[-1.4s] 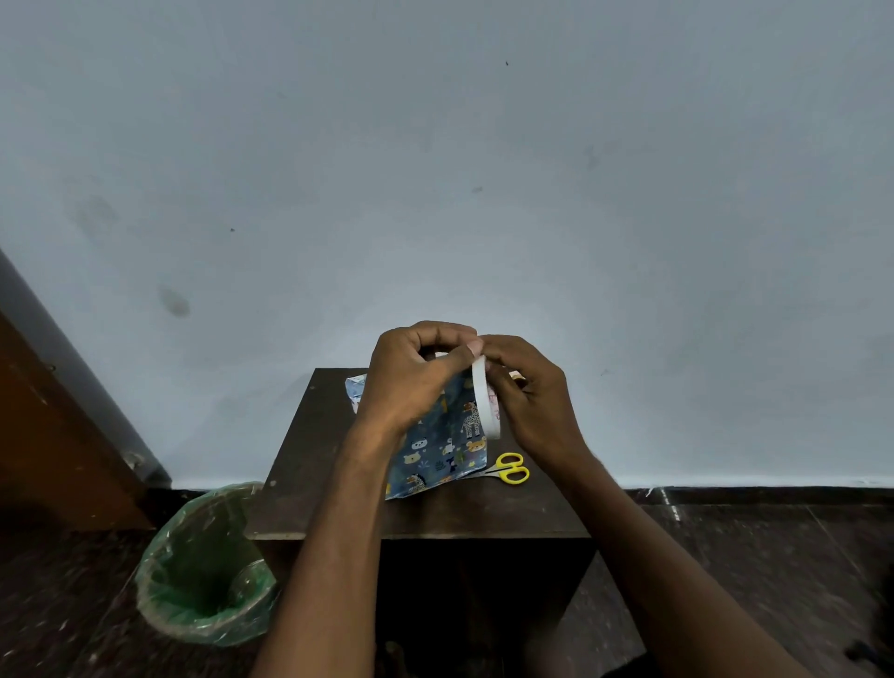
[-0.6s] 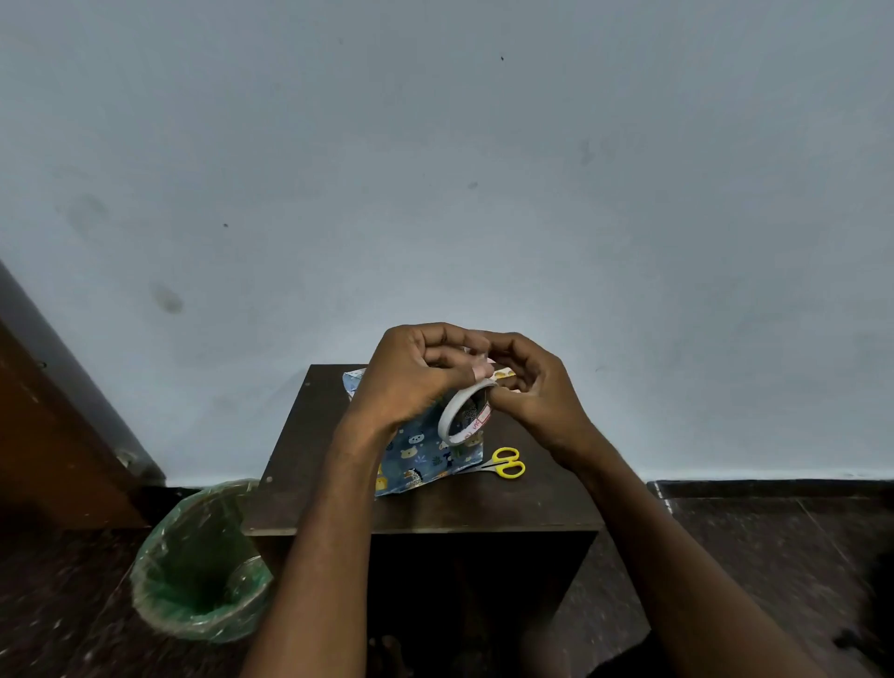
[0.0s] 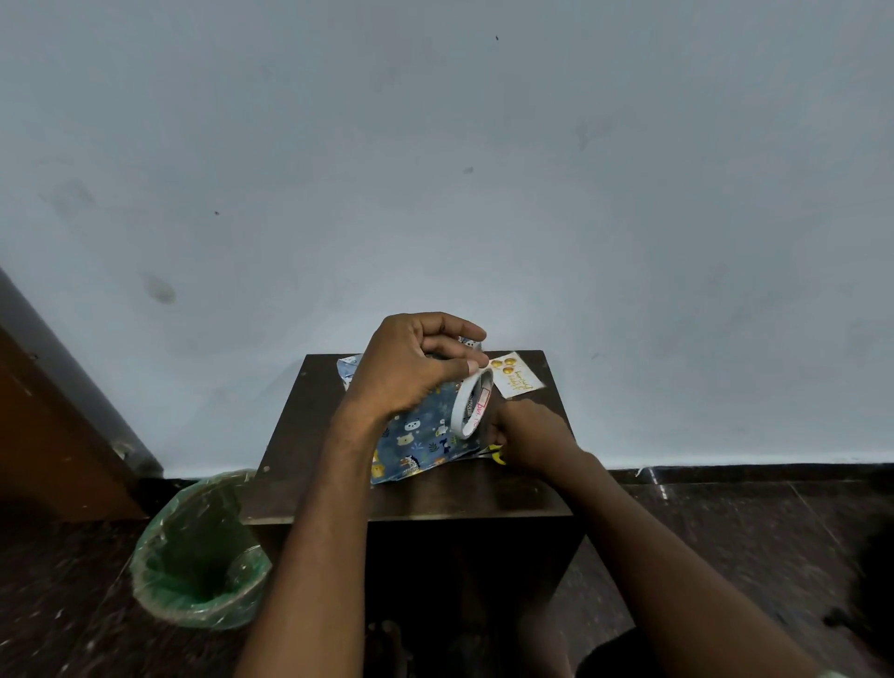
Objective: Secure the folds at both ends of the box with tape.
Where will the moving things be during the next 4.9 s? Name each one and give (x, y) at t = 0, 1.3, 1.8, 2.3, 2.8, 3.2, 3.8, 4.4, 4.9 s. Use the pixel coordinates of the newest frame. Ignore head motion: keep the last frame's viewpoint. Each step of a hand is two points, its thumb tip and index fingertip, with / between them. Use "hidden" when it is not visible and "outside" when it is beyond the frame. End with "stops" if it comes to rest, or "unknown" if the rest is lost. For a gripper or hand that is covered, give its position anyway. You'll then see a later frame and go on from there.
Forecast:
white tape roll: (472, 403) (474, 393) (472, 392) (471, 394) (470, 401) (471, 407) (469, 405) (452, 393) (442, 404)
yellow-handled scissors: (493, 453) (524, 375) (515, 367) (514, 366) (519, 437) (521, 460) stops
left hand: (474, 367)/(476, 339) (469, 371)/(479, 334) (469, 373)/(478, 333) (474, 372)/(478, 317) (476, 366)/(472, 319) (479, 366)/(479, 338) (477, 362)/(478, 327) (453, 344)/(446, 303) (446, 326)/(454, 338)
right hand: (507, 446)/(499, 444) (539, 397)/(517, 364) (527, 378)/(507, 352) (528, 380)/(510, 351) (528, 438)/(512, 428) (530, 433)/(530, 417) (497, 337)/(483, 342) (474, 346)/(469, 353) (475, 344)/(471, 359)

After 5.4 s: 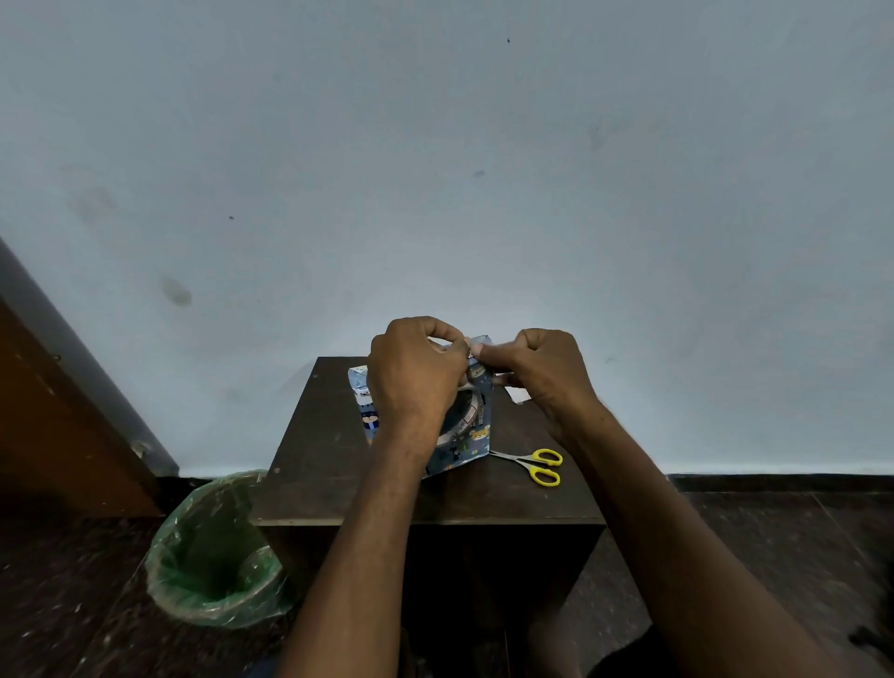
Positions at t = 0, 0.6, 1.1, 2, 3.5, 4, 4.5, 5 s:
box wrapped in blue patterned paper: (448, 417) (446, 414) (430, 417) (439, 395) (424, 378) (427, 392) stops
white tape roll: (455, 415) (453, 407) (452, 387) (331, 388) (397, 388) (360, 382) (364, 374) hidden
left hand: (460, 333)/(460, 343) (452, 331)/(458, 337) (441, 323)/(457, 309) (299, 357)/(304, 329) (430, 368)/(423, 373) (399, 346)/(366, 310) (405, 347)/(386, 329) (409, 340)/(401, 314)
right hand: (475, 349)/(506, 374) (482, 376)/(481, 322) (458, 413)/(459, 371) (472, 377)/(468, 379) (438, 366)/(437, 325) (461, 362)/(456, 333) (452, 349)/(448, 326) (446, 364)/(441, 325)

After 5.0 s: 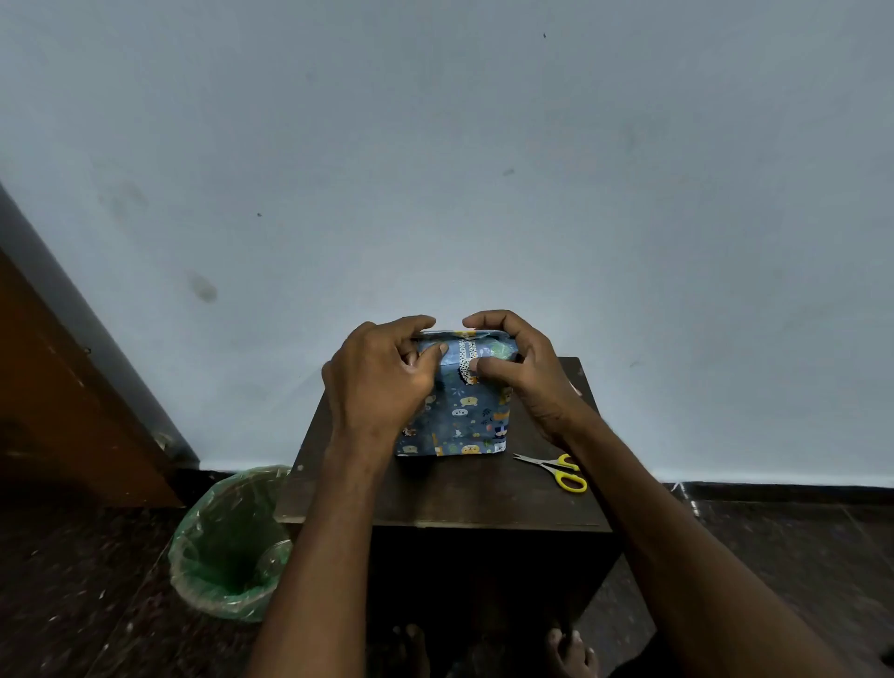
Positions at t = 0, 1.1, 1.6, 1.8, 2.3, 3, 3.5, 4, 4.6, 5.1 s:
white tape roll: hidden (405, 372) (407, 411) (409, 414) (416, 409) (427, 402) (461, 394) (478, 392) (476, 389) (460, 385)
left hand: (438, 341)/(430, 314) (443, 356)/(425, 306) (429, 347)/(428, 332) (427, 346)/(432, 337) (429, 354)/(436, 344) (431, 334)/(448, 320) (435, 339)/(454, 315) (442, 343)/(451, 315) (457, 343)/(461, 337) (449, 321)/(457, 326)
right hand: (475, 366)/(470, 327) (466, 361)/(473, 324) (467, 359)/(467, 345) (464, 356)/(467, 342) (472, 353)/(463, 342) (462, 364)/(458, 349) (473, 360)/(465, 346) stops

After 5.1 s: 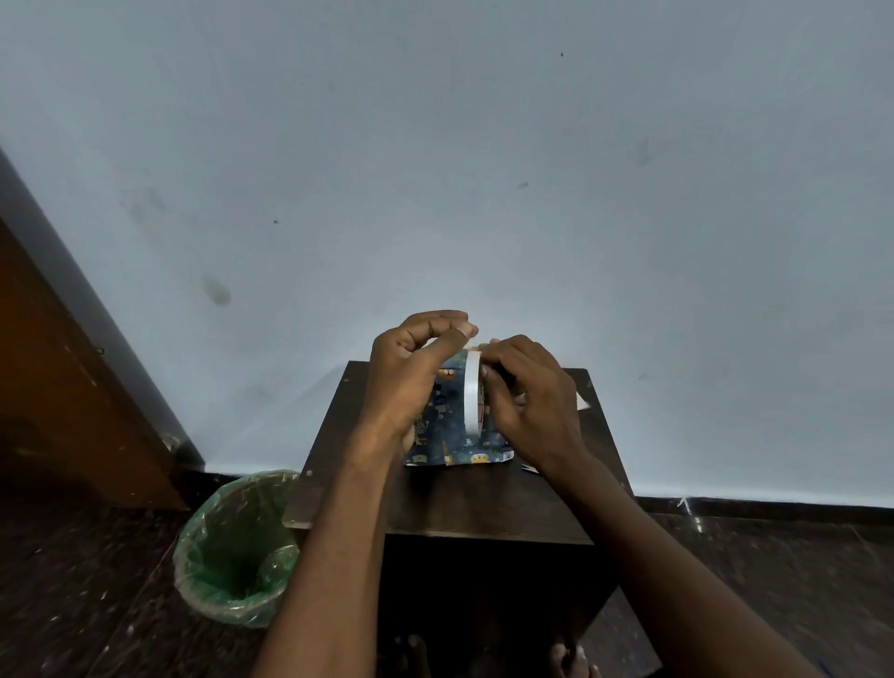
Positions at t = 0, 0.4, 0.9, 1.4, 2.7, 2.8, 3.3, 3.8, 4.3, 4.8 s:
white tape roll: (474, 394) (476, 395) (478, 400) (474, 391) (483, 419) stops
yellow-handled scissors: (532, 470) (532, 470) (532, 470) (532, 470) (532, 470) (532, 470) (581, 501) (570, 479) (572, 417) (546, 406)
left hand: (464, 331)/(472, 336) (458, 328)/(468, 333) (484, 357)/(479, 337) (475, 335)/(471, 329) (496, 378)/(495, 356) (494, 377)/(493, 355) (493, 378)/(495, 357) (483, 375)/(494, 357) (457, 379)/(490, 356) (461, 384)/(499, 359)
right hand: (494, 367)/(482, 359) (494, 366)/(486, 359) (493, 368)/(493, 373) (491, 368)/(495, 372) (555, 432)/(541, 437) (561, 447)/(556, 454) (584, 473)/(576, 471) (573, 457)/(552, 470) (564, 419)/(546, 392) (539, 405)/(524, 382)

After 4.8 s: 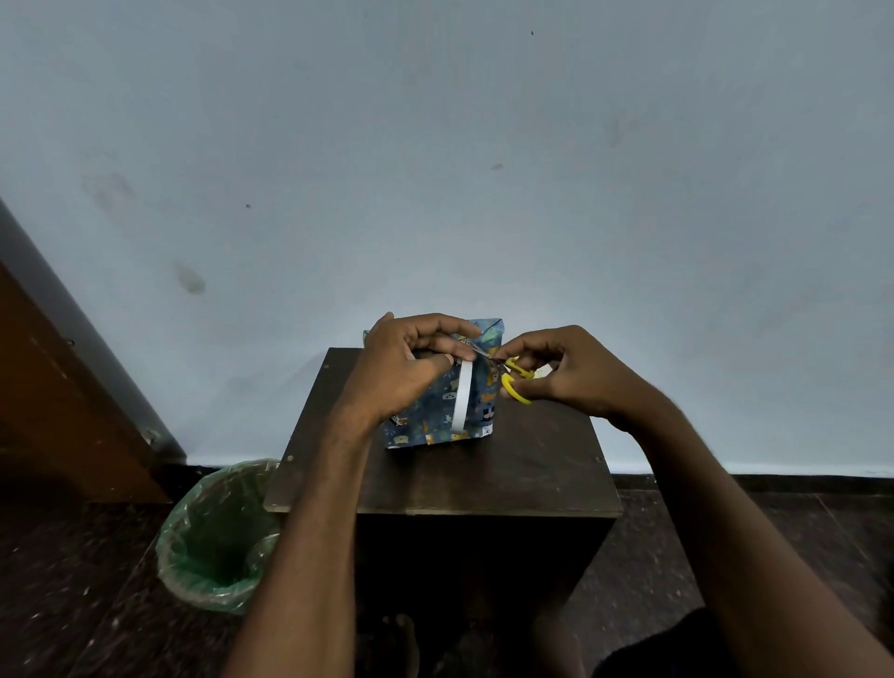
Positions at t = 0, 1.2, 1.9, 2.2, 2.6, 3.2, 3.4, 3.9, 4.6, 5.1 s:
white tape roll: (462, 396) (451, 392) (454, 392) (460, 390) (461, 386) (467, 374) (491, 383) (525, 412) (501, 401) (501, 401)
yellow-handled scissors: (508, 372) (518, 420) (500, 445) stops
left hand: (437, 363)/(474, 337) (454, 356)/(460, 314) (462, 354)/(458, 312) (466, 355)/(459, 311) (471, 353)/(462, 315) (470, 337)/(458, 300) (445, 326)/(428, 281) (446, 323)/(426, 276) (438, 332)/(451, 305) (418, 341)/(422, 311)
right hand: (513, 382)/(499, 360) (539, 432)/(510, 418) (499, 416)/(494, 418) (489, 369)/(487, 335) (491, 360)/(488, 367) (505, 350)/(496, 352) (510, 358)/(499, 351) (538, 413)/(553, 411) (511, 309)/(495, 292) (469, 338)/(456, 323)

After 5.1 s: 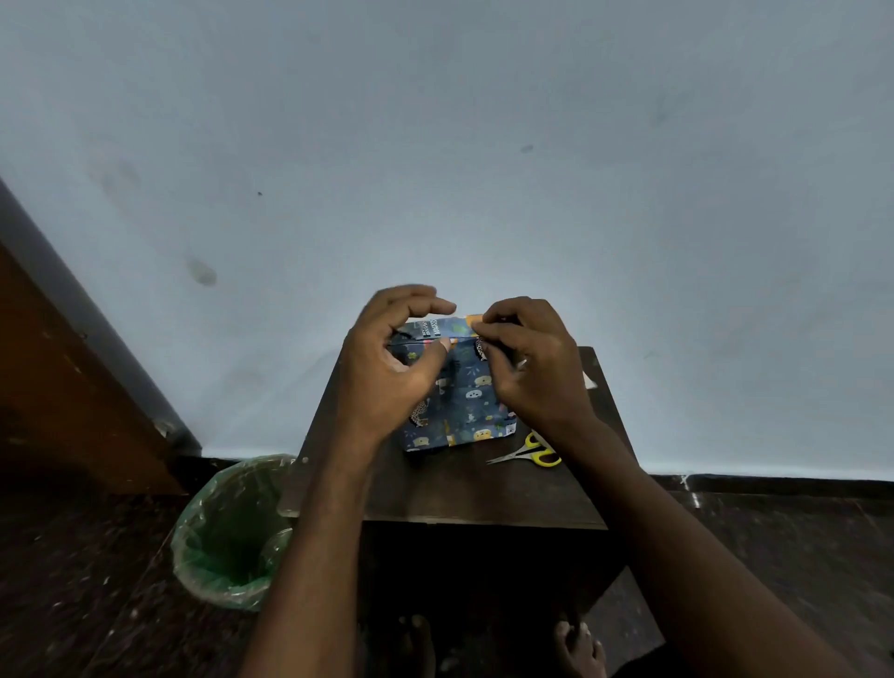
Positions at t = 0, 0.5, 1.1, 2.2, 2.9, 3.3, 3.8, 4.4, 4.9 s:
left hand: (442, 342)/(446, 309) (458, 342)/(453, 311) (460, 346)/(458, 323) (437, 337)/(458, 334) (446, 328)/(458, 328) (450, 329)/(457, 327) (459, 331)/(449, 300) (422, 309)/(427, 290) (443, 322)/(435, 304)
right hand: (496, 338)/(482, 322) (489, 336)/(486, 333) (473, 330)/(470, 342) (467, 346)/(465, 356) (470, 344)/(472, 360) (475, 340)/(504, 361) (473, 347)/(487, 340) (458, 360)/(456, 318) (506, 349)/(514, 318)

